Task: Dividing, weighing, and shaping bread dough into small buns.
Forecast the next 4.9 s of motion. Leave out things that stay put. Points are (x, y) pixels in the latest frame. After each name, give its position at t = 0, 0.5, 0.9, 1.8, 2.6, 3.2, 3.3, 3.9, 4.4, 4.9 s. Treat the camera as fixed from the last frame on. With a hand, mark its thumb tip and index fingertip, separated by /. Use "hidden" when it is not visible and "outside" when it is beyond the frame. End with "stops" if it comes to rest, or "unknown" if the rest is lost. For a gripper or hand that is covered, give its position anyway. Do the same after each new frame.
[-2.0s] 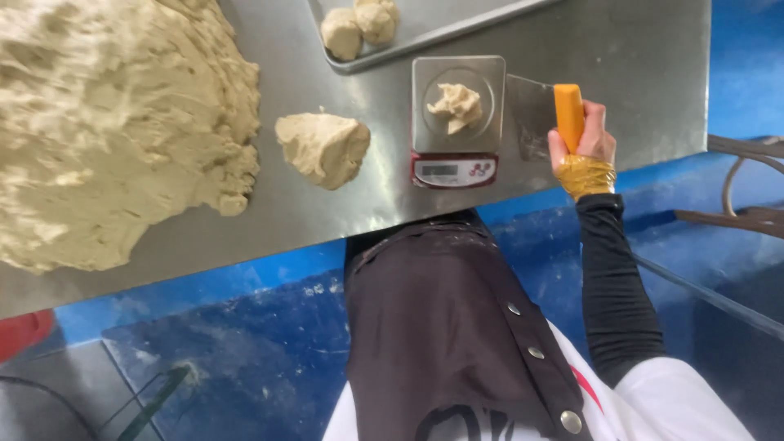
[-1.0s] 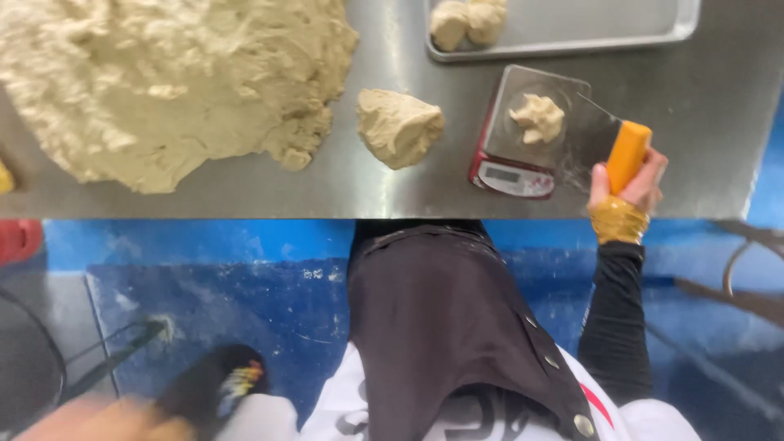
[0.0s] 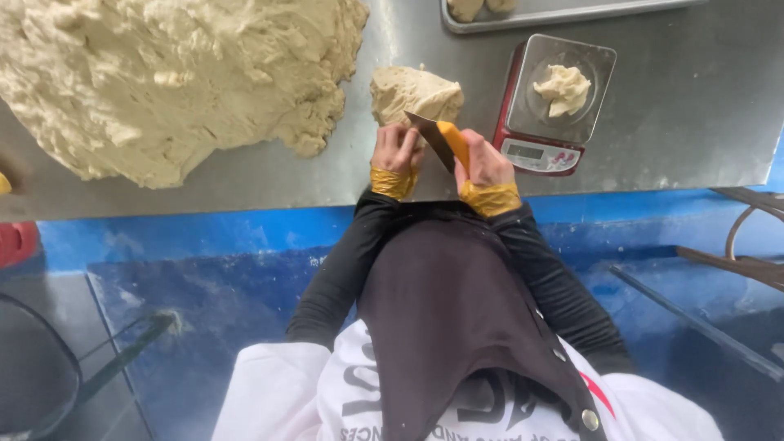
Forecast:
dough scraper with orange handle: (441, 141) (355, 136) (495, 162) (599, 182) (626, 147) stops
medium chunk of dough: (415, 97) (392, 103) stops
small dough portion: (562, 89) (562, 89) (562, 89) (562, 89) (574, 97) (493, 146) (470, 124) (414, 124) (486, 134) (532, 98)
left hand: (417, 149)/(415, 128) (370, 158)/(365, 150) (391, 176)/(383, 172) (490, 129)/(504, 93) (563, 135)/(606, 80) (472, 94)/(484, 76) (444, 97)/(462, 92) (395, 102)/(428, 86) (469, 124)/(479, 98) (536, 122)/(547, 48)
right hand: (458, 157)/(465, 131) (362, 156)/(359, 142) (511, 177)/(534, 146) (601, 196)/(633, 184) (630, 159)/(689, 140) (502, 132)/(501, 90) (473, 129)/(467, 94) (419, 146)/(400, 118) (472, 147)/(473, 118) (554, 73)/(540, 65)

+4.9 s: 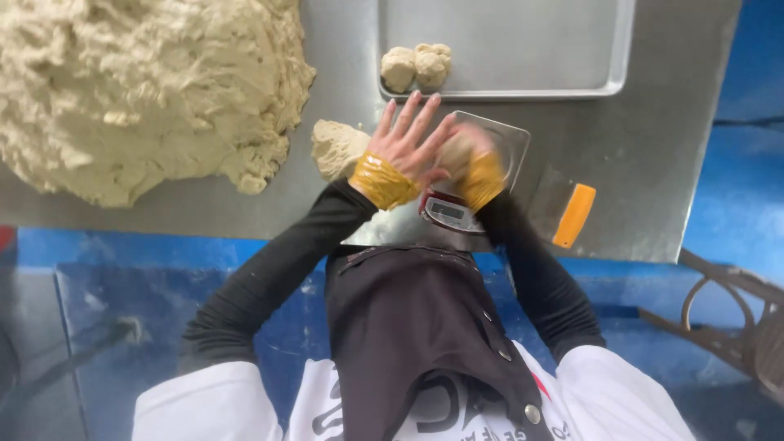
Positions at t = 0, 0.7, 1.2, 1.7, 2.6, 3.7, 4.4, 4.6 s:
small dough portion: (453, 153) (494, 48) stops
left hand: (444, 173)/(446, 116) (266, 39)/(248, 19) (246, 38)/(241, 31) (253, 36)/(251, 30) (282, 84)/(281, 79) (281, 41)/(278, 42) (294, 53)/(292, 43) (307, 79)/(304, 71)
right hand: (464, 135)/(456, 127) (236, 166)/(244, 164) (260, 201)/(269, 189) (206, 193)/(215, 177) (242, 168)/(250, 153) (233, 220)/(243, 213) (259, 157)/(267, 153) (310, 155)/(311, 151)

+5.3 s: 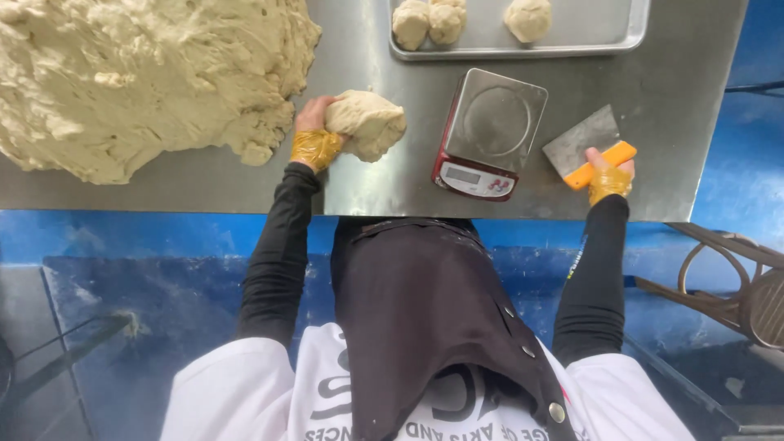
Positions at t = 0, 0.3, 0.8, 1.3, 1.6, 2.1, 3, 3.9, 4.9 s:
dough scraper with orange handle: (588, 148) (613, 146) (608, 145) (608, 145) (608, 145) (608, 145) (324, 147) (558, 198) (578, 170)
medium chunk of dough: (365, 124) (387, 118) (394, 124) (381, 118) (377, 121) (378, 121) (362, 119) (385, 133) (384, 120)
small dough portion: (528, 18) (528, 18) (528, 18) (499, 17) (502, 35) stops
left hand: (352, 131)/(340, 98) (371, 136)/(352, 118) (383, 169)/(355, 121) (379, 160)/(356, 114) (381, 161)/(355, 116) (372, 166)/(344, 121) (345, 167)/(336, 143) (497, 148)/(501, 116) (377, 153)/(356, 122)
right hand: (589, 149)/(619, 145) (623, 150)/(643, 144) (530, 34)/outside (488, 6)/outside (443, 39)/outside (575, 124)/(637, 103) (369, 170)/(362, 139) (548, 211)/(574, 205) (559, 189)/(587, 184)

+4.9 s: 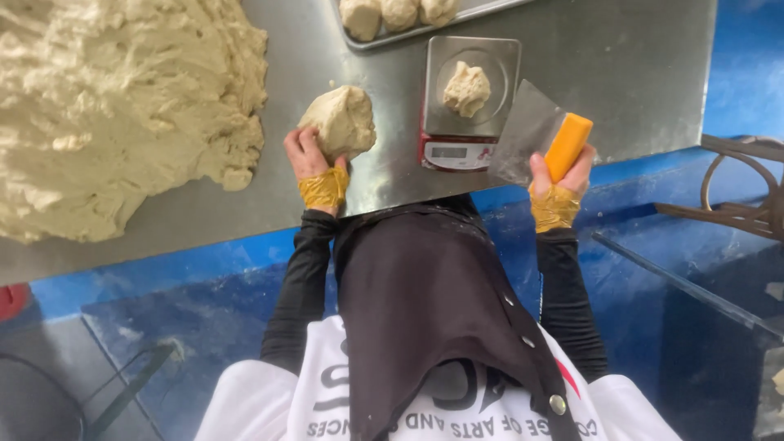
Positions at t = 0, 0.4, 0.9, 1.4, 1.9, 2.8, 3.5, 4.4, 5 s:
dough scraper with orange handle: (541, 137) (308, 172) (279, 185) (582, 159) (591, 129) (591, 129) (591, 129) (591, 129) (579, 110)
medium chunk of dough: (339, 121) (329, 129) (338, 139) (338, 139) (338, 139) (338, 139) (338, 139) (344, 128) (350, 128)
small dough portion: (467, 89) (467, 89) (467, 89) (467, 89) (467, 89) (394, 157) (458, 120) outside outside
left hand: (340, 156)/(310, 130) (316, 174)/(307, 162) (274, 184)/(260, 176) (472, 113)/(475, 86) (465, 123)/(460, 78) (361, 120)/(385, 103) (426, 104)/(428, 66) (350, 170)/(301, 136) (343, 174)/(313, 135)
right hand: (533, 157)/(562, 147) (360, 180)/(353, 152) (331, 186)/(323, 157) (567, 172)/(600, 160) (536, 127)/(573, 93) (395, 127)/(400, 96) (451, 109)/(442, 101) (434, 13)/outside (571, 121)/(625, 97)

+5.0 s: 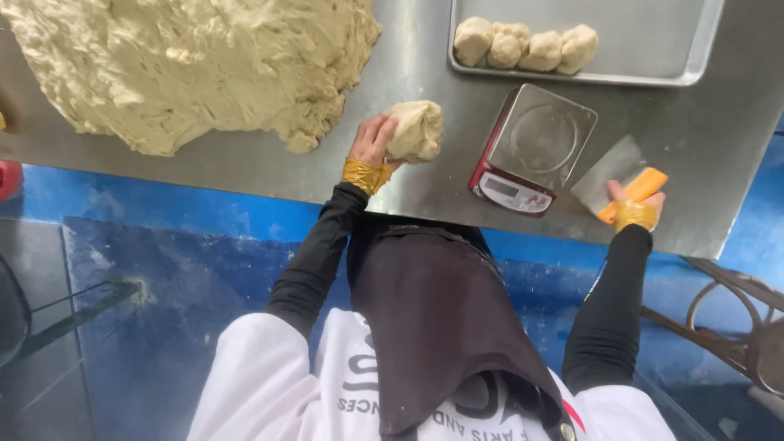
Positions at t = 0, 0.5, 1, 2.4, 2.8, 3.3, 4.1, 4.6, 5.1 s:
dough scraper with orange handle: (619, 184) (392, 129) (409, 117) (634, 182) stops
medium chunk of dough: (413, 131) (418, 125) (390, 132) (390, 132) (390, 132) (390, 132) (390, 132) (390, 132) (394, 127)
small dough portion: hidden hidden (347, 172) (563, 156) (557, 152) (512, 168) (570, 150) (615, 65) (603, 46)
left hand: (402, 167)/(395, 123) (389, 169)/(385, 142) (352, 174)/(338, 161) (495, 145)/(490, 132) (477, 147)/(477, 142) (502, 140)/(529, 153) (546, 134)/(542, 121) (388, 154)/(386, 142) (412, 166)/(382, 104)
right hand: (604, 192)/(653, 187) (416, 148)/(425, 122) (421, 115)/(446, 91) (611, 141)/(622, 130) (531, 161)/(568, 128) (520, 173)/(534, 147) (586, 143)/(595, 129) (613, 54)/(640, 27) (560, 76)/(584, 18)

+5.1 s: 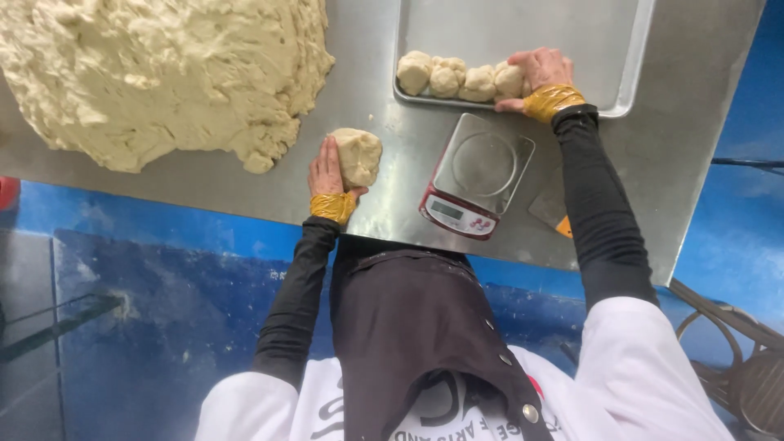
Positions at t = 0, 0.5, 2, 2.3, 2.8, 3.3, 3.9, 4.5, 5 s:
dough scraper with orange handle: (557, 211) (557, 211) (305, 126) (434, 138) (585, 229) (446, 174) (361, 177) (313, 194) (313, 194)
medium chunk of dough: (355, 158) (356, 160) (324, 171) (318, 138) (349, 133) (337, 144) (321, 148) stops
small dough portion: hidden hidden hidden (317, 189) (468, 162) (468, 162) (468, 162) (422, 186) (366, 198)
left hand: (367, 194)/(331, 139) (362, 187)/(331, 131) (324, 186)/(312, 172) (323, 202)/(301, 179) (396, 171)/(376, 145) (337, 170)/(333, 154) (319, 175)/(301, 158) (410, 143)/(455, 159) (334, 156)/(359, 155)
right hand: (499, 108)/(513, 56) (535, 118)/(573, 81) (328, 138)/(326, 112) (435, 152)/(461, 133) (578, 238)/(614, 235) (452, 188)/(473, 172) (377, 187)/(394, 160) (384, 199)/(398, 175) (317, 212)/(310, 188)

